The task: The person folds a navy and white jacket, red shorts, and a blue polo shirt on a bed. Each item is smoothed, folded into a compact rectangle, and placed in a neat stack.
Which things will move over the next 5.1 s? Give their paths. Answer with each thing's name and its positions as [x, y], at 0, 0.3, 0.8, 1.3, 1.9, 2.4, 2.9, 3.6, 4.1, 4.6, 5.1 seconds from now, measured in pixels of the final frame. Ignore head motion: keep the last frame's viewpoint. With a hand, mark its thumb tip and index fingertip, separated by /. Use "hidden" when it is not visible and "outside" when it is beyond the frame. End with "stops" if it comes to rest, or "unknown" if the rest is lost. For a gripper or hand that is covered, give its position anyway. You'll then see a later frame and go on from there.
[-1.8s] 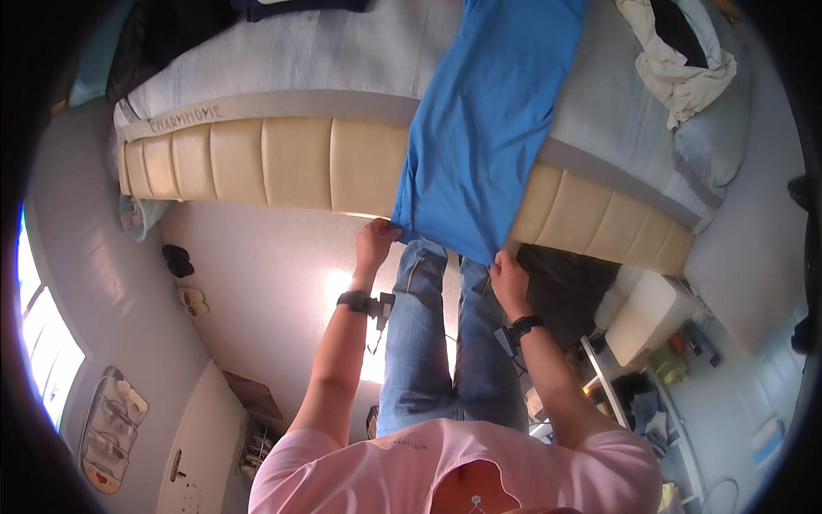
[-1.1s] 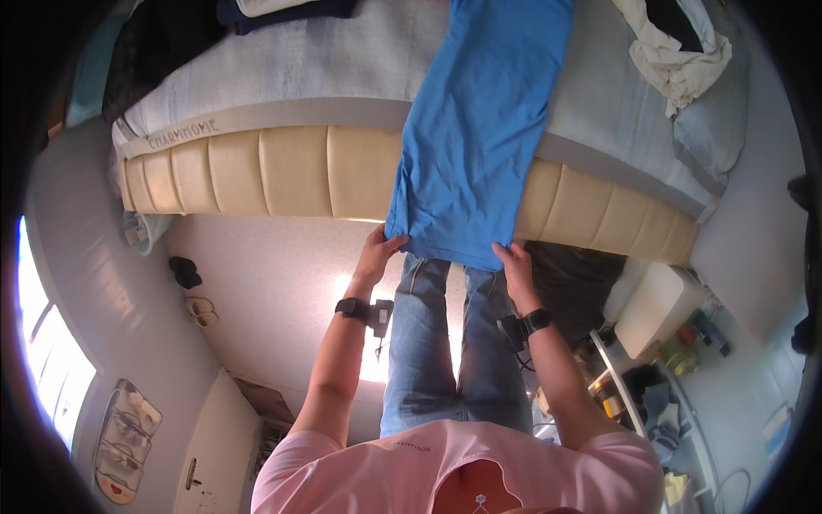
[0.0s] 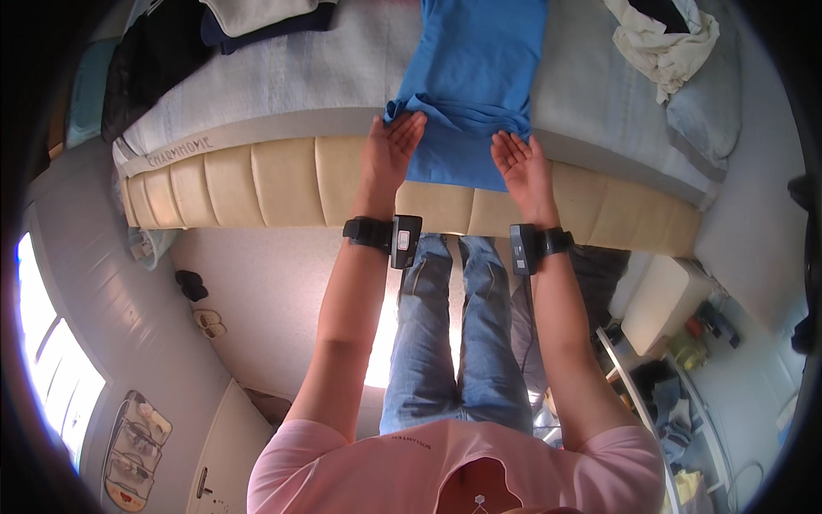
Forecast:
blue polo shirt: [475, 77] [472, 83] [470, 81] [467, 81] [470, 84] [471, 86] [470, 87] [468, 86] [469, 89] [473, 128] [477, 82]
left hand: [381, 115]/[407, 115] [412, 105]/[426, 101] [387, 135]/[387, 127] [404, 170]/[387, 166] [413, 135]/[391, 109] [408, 130]/[395, 126] [401, 119]/[390, 116] [397, 124]/[376, 124] [411, 152]/[402, 151] [403, 209]/[410, 211] [394, 108]/[408, 104]
right hand: [531, 136]/[511, 135] [532, 116]/[517, 112] [525, 124]/[519, 124] [502, 175]/[508, 183] [512, 143]/[528, 135] [511, 138]/[519, 123] [513, 135]/[517, 127] [523, 135]/[536, 137] [502, 161]/[502, 170] [520, 211]/[514, 217] [547, 120]/[534, 117]

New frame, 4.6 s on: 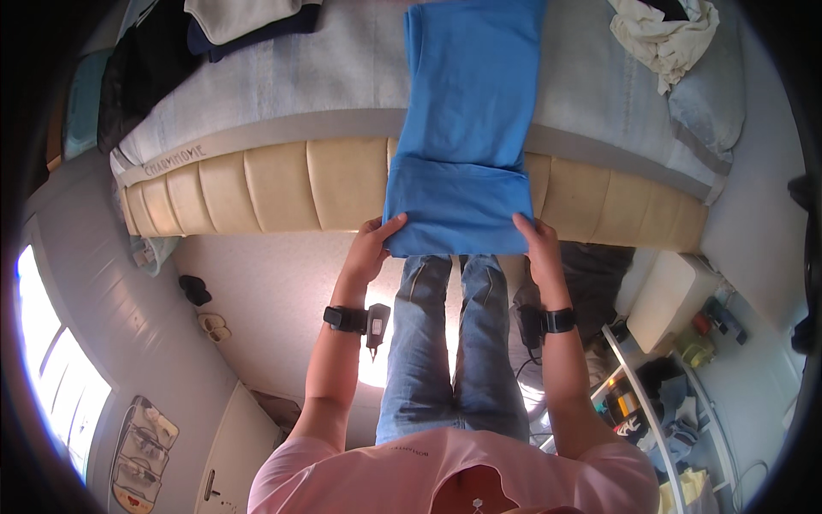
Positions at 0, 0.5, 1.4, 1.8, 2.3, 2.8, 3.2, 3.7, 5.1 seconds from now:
blue polo shirt: [467, 126] [470, 78] [467, 88] [465, 92] [471, 136] [467, 98] [470, 98] [465, 96] [469, 104]
left hand: [398, 212]/[406, 214] [384, 108]/[399, 104] [397, 142]/[387, 142] [403, 153]/[401, 155] [394, 172]/[405, 177] [408, 91]/[404, 76] [421, 104]/[422, 73] [400, 108]/[380, 86] [425, 116]/[419, 103]
right hand: [518, 211]/[513, 217] [545, 115]/[530, 113] [530, 144]/[536, 150] [516, 159]/[522, 176] [552, 170]/[554, 156] [518, 75]/[531, 54] [519, 75]/[535, 59] [519, 60]/[533, 59] [522, 86]/[530, 78]

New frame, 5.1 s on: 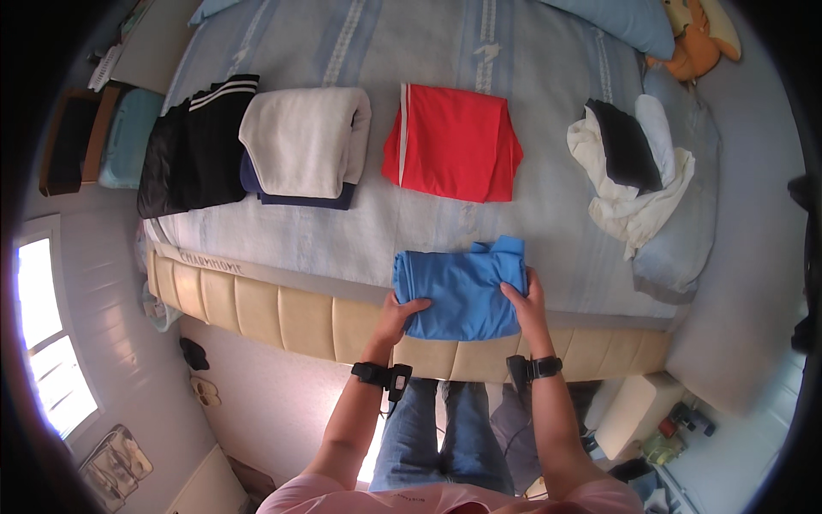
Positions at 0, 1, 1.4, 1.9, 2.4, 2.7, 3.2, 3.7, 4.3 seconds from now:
blue polo shirt: [461, 293] [450, 130] [450, 133] [451, 139] stops
black shorts: [627, 148] [627, 148] [627, 148] [627, 148] [627, 148] [627, 148] [625, 149] [629, 149] [504, 259]
left hand: [427, 301]/[424, 282] [443, 147]/[440, 118] [443, 152]/[442, 121] [402, 143]/[378, 124] [389, 147]/[382, 128] [471, 166]/[468, 133] [471, 174]/[468, 142] [491, 227]/[495, 198] [453, 235]/[495, 231]
right hand: [503, 281]/[512, 269] [461, 154]/[470, 124] [456, 157]/[467, 128] [496, 161]/[514, 154] [501, 168]/[506, 168] [551, 170]/[562, 166] [632, 171]/[613, 171] [650, 181]/[638, 168] [555, 283]/[572, 258]

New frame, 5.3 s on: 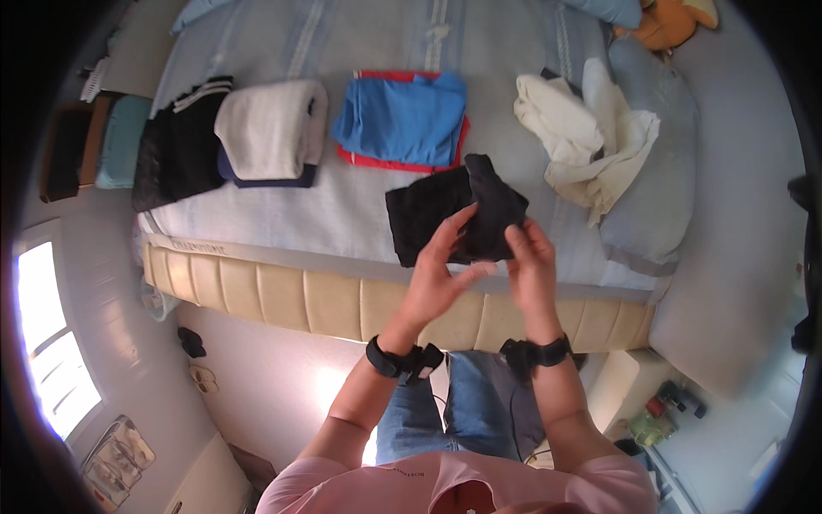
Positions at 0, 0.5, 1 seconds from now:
black shorts: [456, 213] [394, 346] hidden
left hand: [484, 259]/[467, 205] [415, 344]/[398, 282] unknown
right hand: [512, 225]/[504, 213] [427, 337]/[458, 333] unknown

